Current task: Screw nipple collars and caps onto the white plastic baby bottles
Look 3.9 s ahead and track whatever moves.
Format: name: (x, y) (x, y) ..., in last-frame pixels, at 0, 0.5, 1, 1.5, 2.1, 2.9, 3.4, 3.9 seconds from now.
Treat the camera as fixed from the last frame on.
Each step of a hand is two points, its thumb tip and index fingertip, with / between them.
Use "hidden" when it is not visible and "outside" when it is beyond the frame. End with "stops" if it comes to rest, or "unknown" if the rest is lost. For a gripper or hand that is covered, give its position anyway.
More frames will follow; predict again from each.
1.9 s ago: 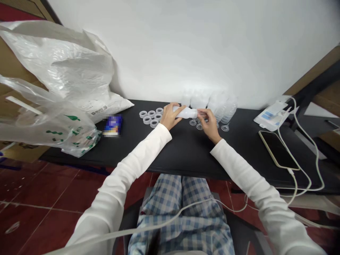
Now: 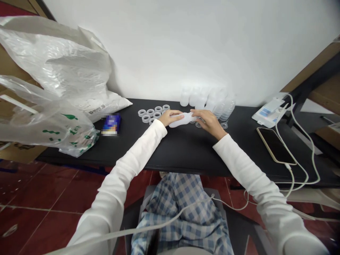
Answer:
white plastic baby bottle: (180, 120) (188, 119) (186, 116) (186, 114) (184, 112) (183, 113) (182, 108) (181, 117)
white collar with clear nipple: (191, 117) (199, 119) (196, 117) (198, 117) (196, 114) (193, 109) (191, 108) (192, 115)
clear plastic bottle cap: hidden hidden hidden hidden hidden (221, 105) (215, 106) (199, 115)
left hand: (186, 117)/(185, 117) (189, 124)/(191, 111) (185, 119)/(189, 111) (185, 117)/(190, 114) (183, 116)/(187, 110) (188, 118)/(183, 107) (184, 114)/(182, 104) (185, 121)/(185, 109)
right hand: (194, 120)/(190, 118) (199, 114)/(199, 118) (193, 120)/(194, 115) (201, 107)/(195, 123) (192, 118)/(195, 111) (216, 105)/(220, 99) (212, 104)/(214, 97) (196, 116)/(198, 110)

